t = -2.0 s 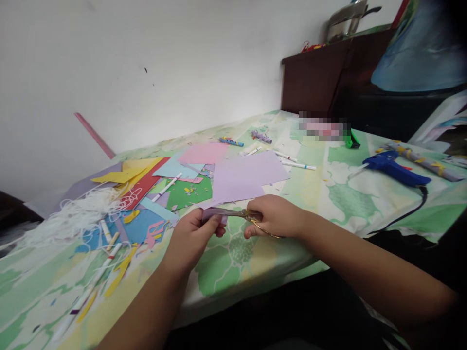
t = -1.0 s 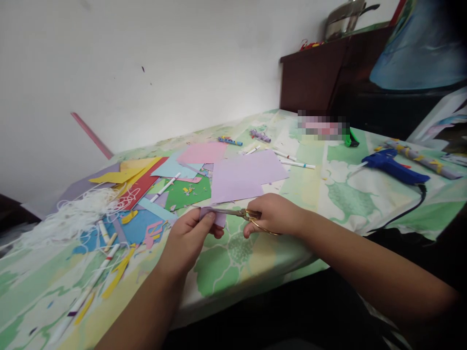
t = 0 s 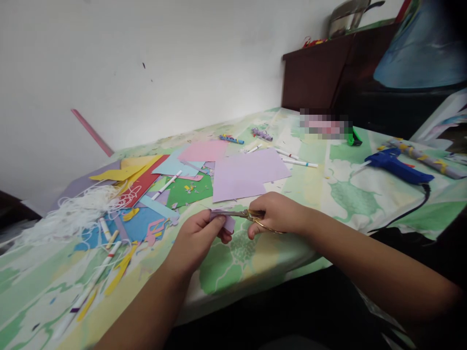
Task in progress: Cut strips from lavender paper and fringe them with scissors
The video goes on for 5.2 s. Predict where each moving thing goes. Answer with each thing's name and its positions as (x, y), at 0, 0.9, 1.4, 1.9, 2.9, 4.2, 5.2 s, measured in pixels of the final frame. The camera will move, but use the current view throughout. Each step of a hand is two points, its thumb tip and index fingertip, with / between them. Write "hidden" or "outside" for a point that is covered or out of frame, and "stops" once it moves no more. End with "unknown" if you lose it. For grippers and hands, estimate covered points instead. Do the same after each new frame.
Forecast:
small lavender paper piece: (223, 219) (222, 219) (221, 219) (212, 207) (218, 210) (218, 212) (219, 217)
left hand: (226, 218)/(230, 227) (224, 219)/(228, 228) (223, 218)/(227, 229) (212, 207)/(217, 207) (220, 212)/(225, 216) (221, 213)/(225, 219) (222, 217)/(227, 230)

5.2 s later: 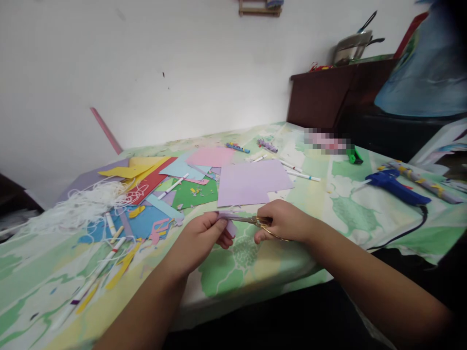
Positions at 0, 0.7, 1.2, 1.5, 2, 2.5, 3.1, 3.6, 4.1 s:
small lavender paper piece: (227, 220) (230, 221) (217, 209) (214, 211) (220, 210) stops
left hand: (230, 221)/(233, 233) (231, 221)/(235, 233) (223, 213)/(224, 213) (224, 211)/(222, 210) (230, 215)/(225, 209) (231, 217)/(227, 212) (231, 219)/(231, 215) (229, 219)/(231, 220) (230, 218)/(232, 222)

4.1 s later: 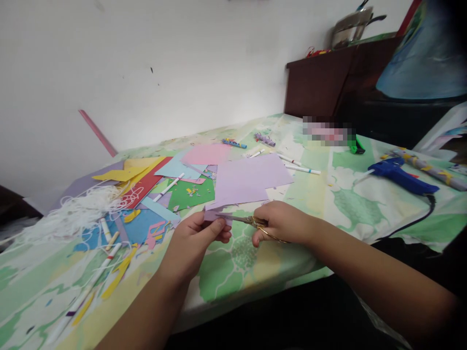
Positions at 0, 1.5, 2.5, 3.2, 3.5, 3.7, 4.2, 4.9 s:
small lavender paper piece: (216, 214) (222, 217) (220, 216) (210, 206) (211, 210) (213, 212) stops
left hand: (225, 220)/(227, 224) (225, 223)/(229, 232) (222, 221)/(226, 233) (218, 213)/(219, 214) (220, 215)/(221, 215) (223, 215)/(223, 218) (223, 218)/(224, 224) (221, 219)/(223, 224)

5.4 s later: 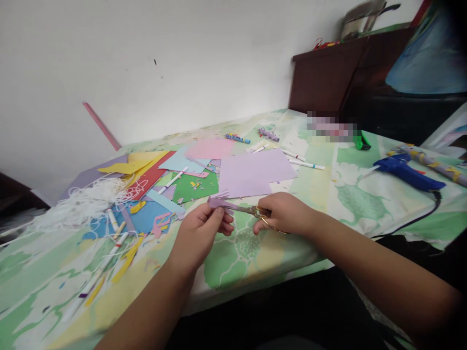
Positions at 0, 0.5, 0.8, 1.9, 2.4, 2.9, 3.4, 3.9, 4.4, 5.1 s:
gold-handled scissors: (255, 210) (255, 211) (255, 211) (255, 213) (272, 188) (254, 215) (246, 193) (223, 185) (244, 160) (266, 137)
small lavender paper piece: (220, 201) (219, 203) (223, 206) (225, 210) (224, 213) (237, 250) (227, 235) (216, 212) (233, 180) (257, 146)
left hand: (225, 208)/(230, 214) (226, 209)/(230, 218) (231, 212)/(233, 221) (235, 217)/(235, 224) (228, 225)/(236, 229) (231, 245)/(230, 257) (216, 229)/(214, 232) (205, 207)/(205, 212) (211, 193)/(207, 202) (213, 202)/(216, 202)
right hand: (252, 232)/(267, 218) (253, 232)/(269, 218) (252, 235)/(268, 219) (254, 235)/(268, 220) (270, 200)/(278, 206) (246, 246)/(238, 233) (238, 213)/(232, 203) (221, 208)/(220, 196) (237, 173)/(241, 171) (262, 145)/(269, 142)

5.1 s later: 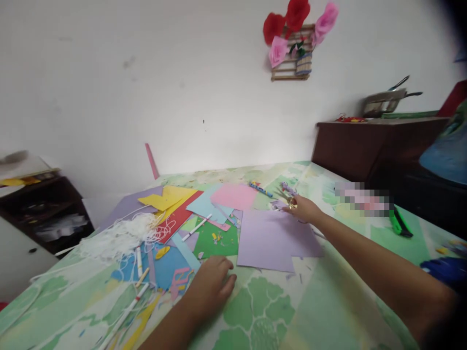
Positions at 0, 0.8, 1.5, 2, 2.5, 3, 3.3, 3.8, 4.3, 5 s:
gold-handled scissors: (290, 201) (326, 234) (312, 277) (323, 306) outside outside outside outside outside outside
large lavender paper sheet: (274, 240) (278, 239) (275, 273) (285, 292) (303, 323) (325, 322) (326, 333) (326, 328) (331, 331) (332, 333)
left hand: (234, 277)/(236, 274) (259, 241)/(258, 233) outside/(258, 288) outside outside outside outside outside outside outside
right hand: (285, 209)/(292, 206) (318, 245)/(327, 245) (309, 296)/(317, 279) (327, 327)/(333, 313) outside outside outside outside outside outside

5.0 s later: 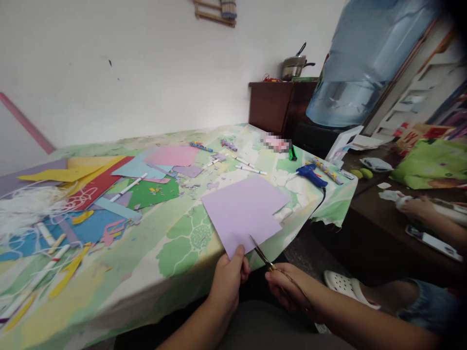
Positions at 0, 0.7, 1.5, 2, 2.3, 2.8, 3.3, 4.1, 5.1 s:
gold-handled scissors: (271, 265) (268, 270) (266, 274) (297, 281) (282, 296) (263, 272) (238, 287) (245, 275) (235, 257)
large lavender paper sheet: (244, 212) (243, 211) (243, 213) (221, 226) (206, 238) (207, 231) (217, 235) (226, 221) (216, 218)
left hand: (244, 244)/(248, 269) (248, 249)/(250, 269) (244, 249)/(246, 270) (193, 265)/(193, 284) (189, 295)/(190, 293) (211, 259)/(213, 257) (199, 262)/(200, 268) (204, 242)/(204, 250) (207, 240)/(208, 258)
right hand: (265, 275)/(272, 289) (261, 278)/(270, 294) (255, 277)/(262, 296) (301, 298)/(302, 298) (287, 323)/(287, 306) (265, 283)/(273, 293) (241, 278)/(262, 335) (244, 264)/(255, 320) (233, 252)/(250, 294)

